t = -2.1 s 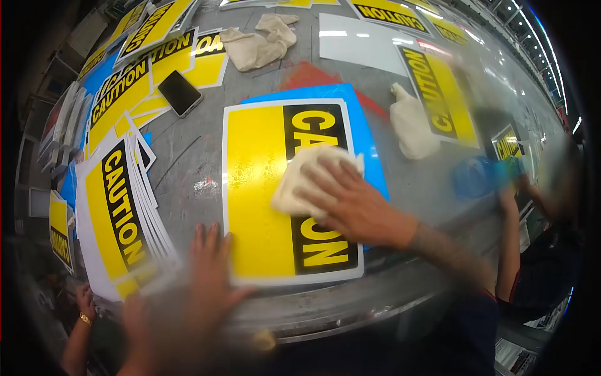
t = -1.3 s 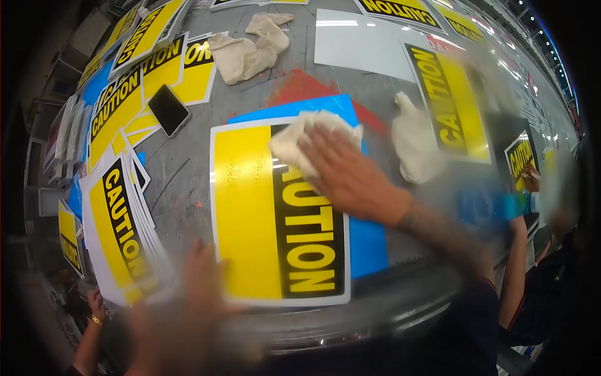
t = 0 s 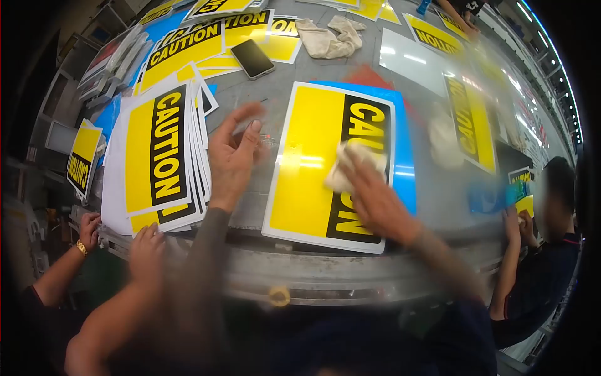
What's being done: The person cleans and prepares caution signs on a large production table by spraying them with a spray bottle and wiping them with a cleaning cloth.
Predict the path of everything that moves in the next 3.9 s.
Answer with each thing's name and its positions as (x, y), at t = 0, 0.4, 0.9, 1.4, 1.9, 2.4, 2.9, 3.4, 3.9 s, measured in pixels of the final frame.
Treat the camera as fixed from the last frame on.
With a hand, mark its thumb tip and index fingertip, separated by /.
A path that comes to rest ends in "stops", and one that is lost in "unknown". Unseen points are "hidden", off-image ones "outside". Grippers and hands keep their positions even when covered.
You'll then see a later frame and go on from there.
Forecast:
off-white cleaning cloth: (355, 166) (327, 129) (306, 101) (323, 92) (362, 122) (338, 208) (334, 207) (355, 160) (351, 199)
left hand: (259, 124)/(256, 109) (231, 126)/(246, 133) (255, 130)/(263, 135) (254, 126)/(261, 131) (253, 125)/(259, 126) (252, 126)/(256, 124) (253, 130)/(254, 124) (256, 128)/(255, 124) (262, 128)/(262, 129)
right hand: (359, 195)/(344, 164) (325, 144)/(314, 121) (301, 122)/(293, 100) (319, 108)/(311, 86) (357, 144)/(349, 118) (343, 243)/(323, 206) (346, 248)/(321, 226) (342, 196)/(329, 164) (347, 224)/(333, 196)

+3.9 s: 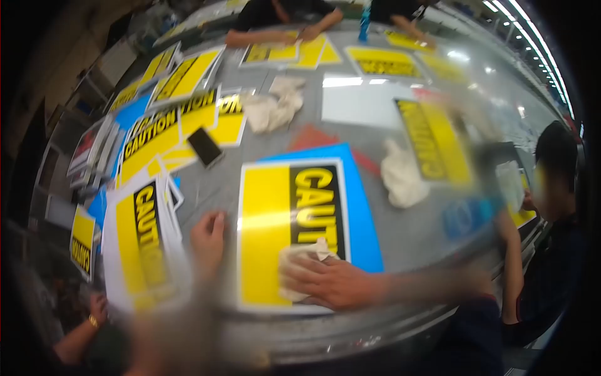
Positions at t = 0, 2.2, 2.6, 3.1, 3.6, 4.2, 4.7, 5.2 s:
off-white cleaning cloth: (305, 269) (264, 284) (259, 254) (253, 199) (300, 215) (325, 172) (318, 272) (330, 290)
left hand: (220, 217)/(222, 216) (218, 214)/(220, 205) (173, 203)/(192, 199) (215, 220)/(220, 221) (234, 235)/(229, 234) (237, 237)/(234, 235) stops
right hand: (306, 292)/(286, 271) (263, 295)/(244, 273) (262, 275)/(244, 254) (247, 219)/(237, 197) (293, 236)/(286, 208) (312, 203)/(313, 176) (314, 301)/(304, 267) (335, 310)/(307, 297)

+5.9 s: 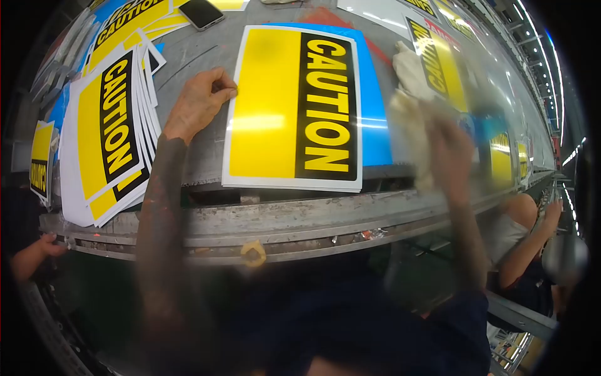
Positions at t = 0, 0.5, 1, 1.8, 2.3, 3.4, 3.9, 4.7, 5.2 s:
off-white cleaning cloth: (415, 136) (343, 77) (315, 93) (333, 48) (276, 68) (268, 56) (251, 95) (252, 164) (256, 141)
left hand: (234, 91)/(229, 91) (232, 93)/(228, 92) (228, 92)/(225, 89) (230, 92)/(225, 92) (231, 93)/(226, 91) (232, 183)/(217, 165) (218, 181)/(209, 176) (220, 188)/(215, 185) (222, 183)/(215, 183)
right hand: (415, 132)/(408, 107) (320, 92)/(318, 63) (298, 99)/(309, 59) (318, 59)/(309, 40) (271, 82)/(256, 62) (260, 85)/(247, 56) (253, 118)/(235, 87) (258, 201)/(224, 180) (258, 176)/(227, 156)

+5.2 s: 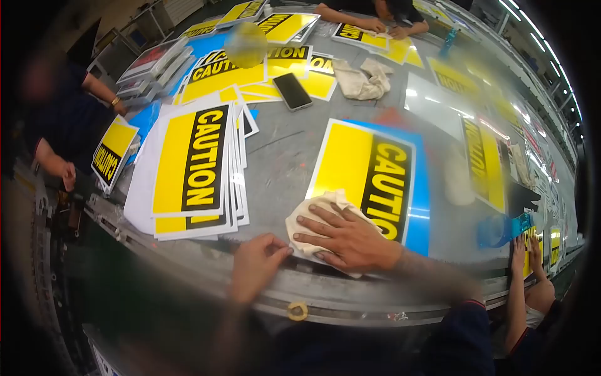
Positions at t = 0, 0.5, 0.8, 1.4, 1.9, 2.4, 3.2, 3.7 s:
off-white cleaning cloth: (325, 226) (347, 129) (367, 134) (337, 213) (386, 148) (388, 155) (410, 152) (437, 125)
left hand: (289, 249)/(282, 247) (288, 251)/(281, 246) (290, 249)/(290, 233) (289, 253)/(291, 241) (290, 247)/(292, 232) (291, 250)/(291, 233) (290, 249)/(292, 234) (287, 252)/(285, 237)
right hand: (320, 253)/(299, 231) (337, 142)/(332, 120) (356, 143)/(353, 121) (334, 247)/(324, 212) (370, 164)/(368, 138) (372, 171)/(370, 144) (394, 159)/(408, 138) (436, 129)/(434, 131)

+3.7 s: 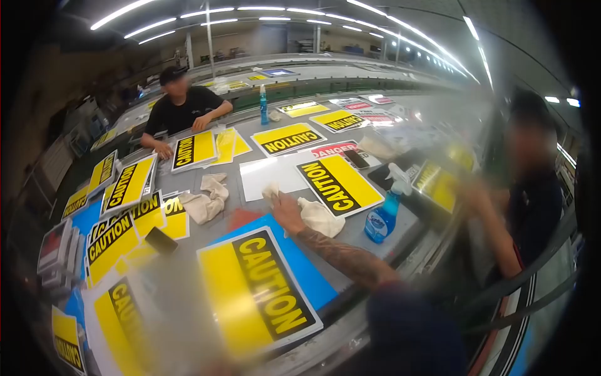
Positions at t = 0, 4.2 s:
off-white cleaning cloth: (275, 197) (244, 292)
right hand: (275, 201)/(276, 202) (222, 280)/(216, 266)

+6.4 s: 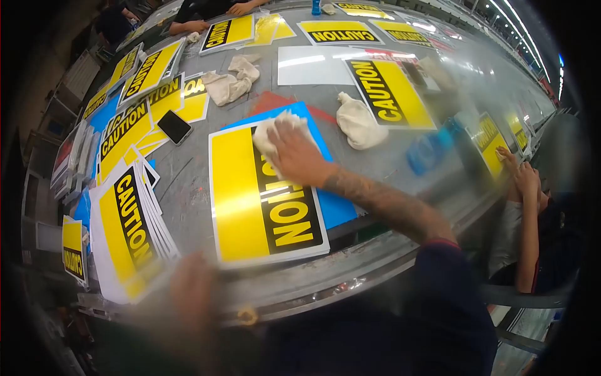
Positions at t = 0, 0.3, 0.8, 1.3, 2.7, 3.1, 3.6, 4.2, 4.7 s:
off-white cleaning cloth: (279, 136) (279, 130) (279, 150) (299, 152) (313, 158) (340, 127) (335, 130) (334, 138) (335, 138)
left hand: (204, 269)/(200, 254) (192, 254)/(187, 239) (204, 222)/(203, 204) (227, 141)/(222, 127) (213, 134)/(212, 130) (219, 135)/(218, 129) (216, 135)/(213, 131) (225, 138)/(219, 132) (222, 121)/(218, 120)
right hand: (271, 162)/(270, 136) (272, 156)/(271, 134) (268, 171)/(268, 146) (294, 167)/(291, 144) (305, 162)/(306, 151) (357, 117)/(341, 118) (347, 118)/(335, 124) (339, 133)/(336, 124) (347, 117)/(333, 123)

